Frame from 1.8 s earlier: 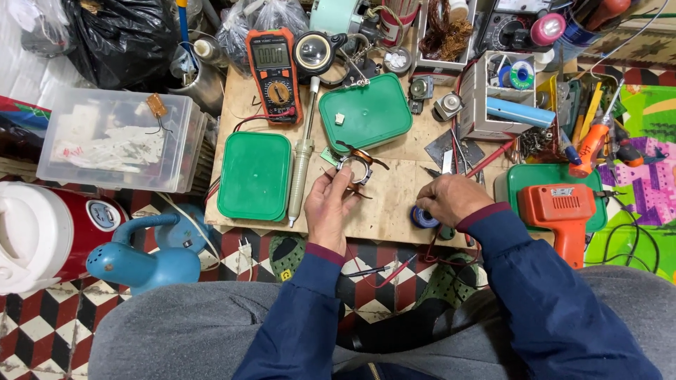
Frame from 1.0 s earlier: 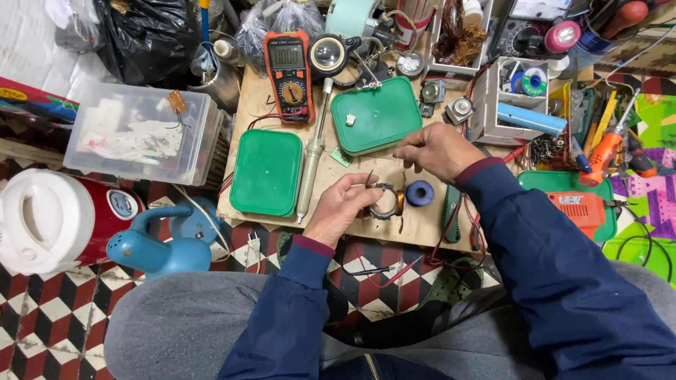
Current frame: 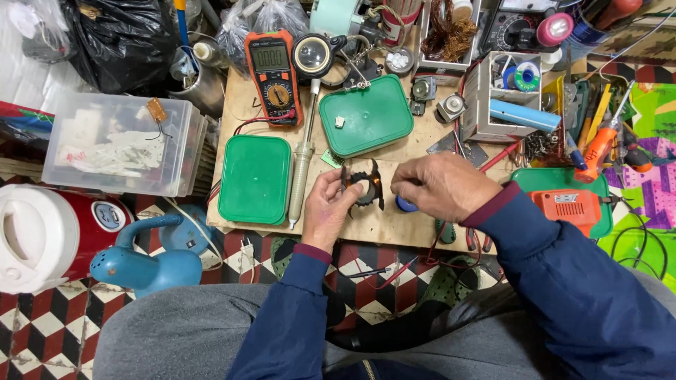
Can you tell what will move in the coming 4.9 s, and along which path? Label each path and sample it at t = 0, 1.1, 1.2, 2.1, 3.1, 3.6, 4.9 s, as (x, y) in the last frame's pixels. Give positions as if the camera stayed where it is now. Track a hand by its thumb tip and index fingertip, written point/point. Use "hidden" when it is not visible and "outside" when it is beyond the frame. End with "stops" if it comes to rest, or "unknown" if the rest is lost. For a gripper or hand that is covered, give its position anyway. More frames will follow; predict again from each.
black motor stator with copper windings: (363, 188) (385, 205) (393, 214) (372, 196) (372, 185) (370, 198) (381, 212)
left hand: (362, 188)/(347, 173) (377, 191)/(377, 182) (386, 205)/(383, 192) (369, 197)/(356, 184) (356, 179)/(361, 181) (364, 193)/(376, 197) (383, 202)/(395, 211)
right hand: (402, 185)/(399, 200) (410, 181)/(402, 185) (413, 163)/(406, 169) (412, 195)/(413, 204) (413, 204)/(407, 208) (410, 191)/(404, 194) (409, 182)/(402, 183)

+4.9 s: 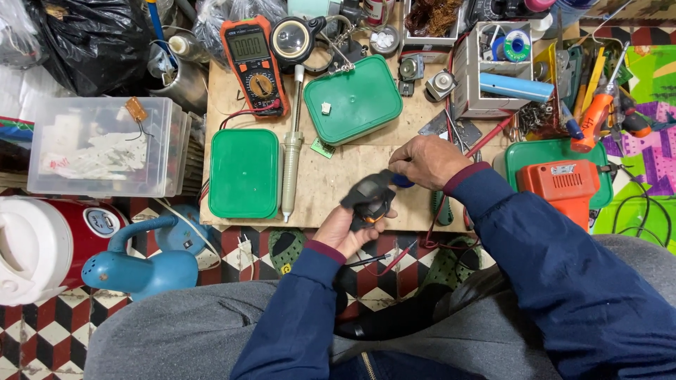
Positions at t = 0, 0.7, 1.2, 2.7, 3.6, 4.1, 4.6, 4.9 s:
black motor stator with copper windings: (370, 198) (371, 199) (355, 182) (337, 172) (326, 169) (325, 167) (325, 168) (326, 174)
left hand: (371, 188)/(385, 196) (371, 193)/(352, 178) (353, 177)/(336, 170) (337, 175)/(318, 164) (333, 186)/(315, 167) (328, 172)/(305, 162) (315, 165)/(300, 162) (309, 167)/(306, 167)
right hand: (398, 166)/(391, 167) (399, 159)/(397, 164) (391, 185)/(392, 189) (401, 184)/(396, 187) (407, 181)/(401, 188) (390, 205)/(384, 207) (372, 214)/(366, 218) (368, 212)/(362, 217)

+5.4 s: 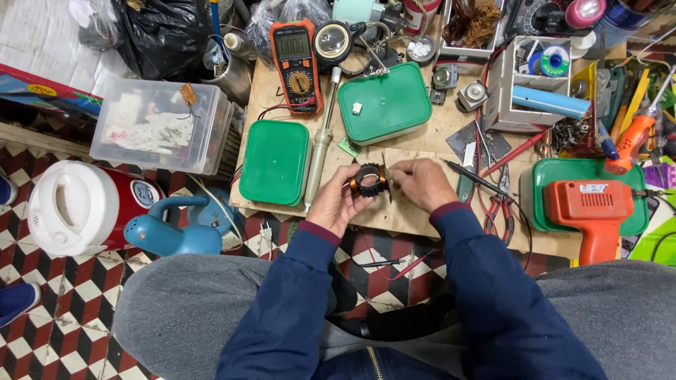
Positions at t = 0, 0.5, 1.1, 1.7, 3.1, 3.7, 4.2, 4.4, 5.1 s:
black motor stator with copper windings: (370, 180) (380, 183) (377, 189) (387, 197) (371, 167) (320, 100) (316, 142) (304, 150) (296, 167)
blue spool of copper wire: (415, 181) (415, 181) (415, 181) (415, 181) (420, 161) (451, 41) (476, 56) (494, 54) (500, 66)
left hand: (356, 164)/(359, 170) (375, 169)/(376, 161) (370, 169)/(377, 176) (394, 185)/(394, 181) (369, 156)/(370, 151) (300, 78)/(330, 43) (297, 125)/(332, 95) (283, 134)/(323, 100) (277, 153)/(315, 117)
right hand: (395, 176)/(386, 176) (405, 153)/(399, 152) (407, 158)/(401, 154) (408, 158)/(402, 154) (412, 173)/(427, 146) (438, 82)/(462, 24) (487, 55)/(482, 49) (515, 40)/(491, 67) (533, 35)/(503, 82)

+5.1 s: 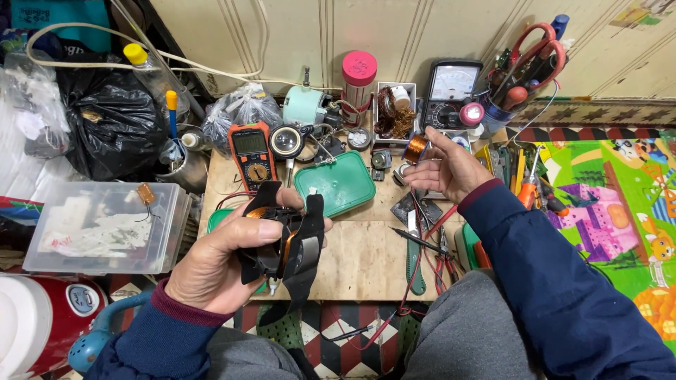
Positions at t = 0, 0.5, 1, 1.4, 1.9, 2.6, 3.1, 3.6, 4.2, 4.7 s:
black motor stator with copper windings: (283, 243) (277, 253) (296, 297) (300, 284) (292, 289) (284, 274) (316, 261) (331, 263) (326, 260) (311, 249)
blue spool of copper wire: (417, 149) (384, 158) (345, 176) (338, 173) (345, 174) (345, 258) (337, 264) stops
left hand: (268, 234)/(294, 201) (261, 242)/(291, 209) (289, 284)/(303, 266) (293, 274)/(304, 256) (284, 282)/(299, 260) (281, 262)/(288, 245) (319, 253)/(322, 236) (336, 273)/(337, 240) (337, 261)/(328, 241) (313, 242)/(307, 232)
right hand: (434, 126)/(421, 156) (394, 146)/(380, 149) (356, 164)/(355, 173) (367, 158)/(361, 154) (348, 184)/(345, 158) (348, 252)/(337, 222) (319, 219)/(355, 257) (349, 233)/(354, 234) (342, 237)/(347, 240) (338, 265)/(343, 270)

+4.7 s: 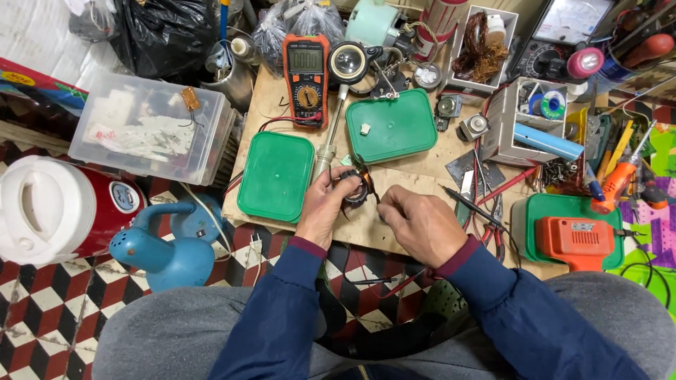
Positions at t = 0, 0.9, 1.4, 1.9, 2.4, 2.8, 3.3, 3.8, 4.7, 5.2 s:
black motor stator with copper windings: (355, 187) (353, 190) (366, 209) (351, 194) (355, 196) (374, 217) (360, 202) (353, 195) (375, 218) (368, 203)
left hand: (359, 180)/(353, 169) (352, 171)/(352, 171) (372, 206)/(367, 192) (354, 181)/(346, 177) (354, 179)/(351, 179) (384, 213)/(379, 200) (367, 192)/(358, 185) (353, 181)/(346, 181) (383, 225)/(376, 204) (375, 200)/(365, 190)
right hand: (384, 210)/(386, 217) (386, 213)/(382, 221) (389, 172)/(386, 168) (381, 221)/(379, 223) (382, 213)/(378, 215) (394, 180)/(390, 181) (392, 210)/(388, 213) (384, 224)/(382, 228) (397, 192)/(393, 190) (398, 226)/(393, 231)

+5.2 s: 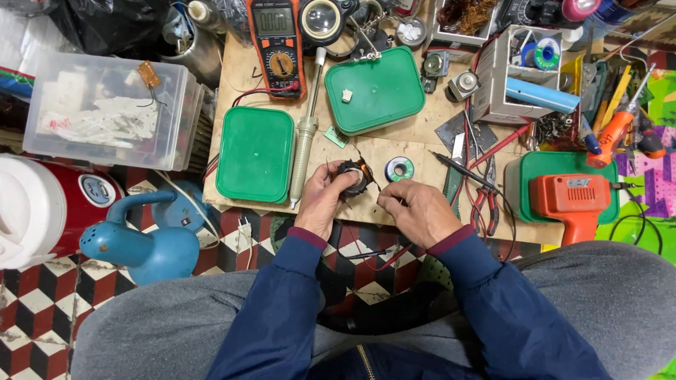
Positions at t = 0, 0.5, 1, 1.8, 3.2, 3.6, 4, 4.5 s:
black motor stator with copper windings: (353, 178) (355, 174) (361, 179) (383, 203) (350, 178) (348, 180) (347, 182) (340, 182)
left hand: (360, 174)/(349, 164) (353, 166)/(348, 166) (357, 167)/(353, 166) (387, 219)/(385, 203) (360, 184)/(346, 171) (350, 176)/(339, 168) (346, 176)/(338, 172) (338, 170)/(334, 171)
right hand: (385, 201)/(381, 206) (393, 200)/(387, 201) (387, 190)/(382, 188) (395, 159)/(387, 158) (394, 201)/(390, 209) (391, 203)/(388, 210) (391, 207)/(388, 212) (387, 210)/(383, 216)

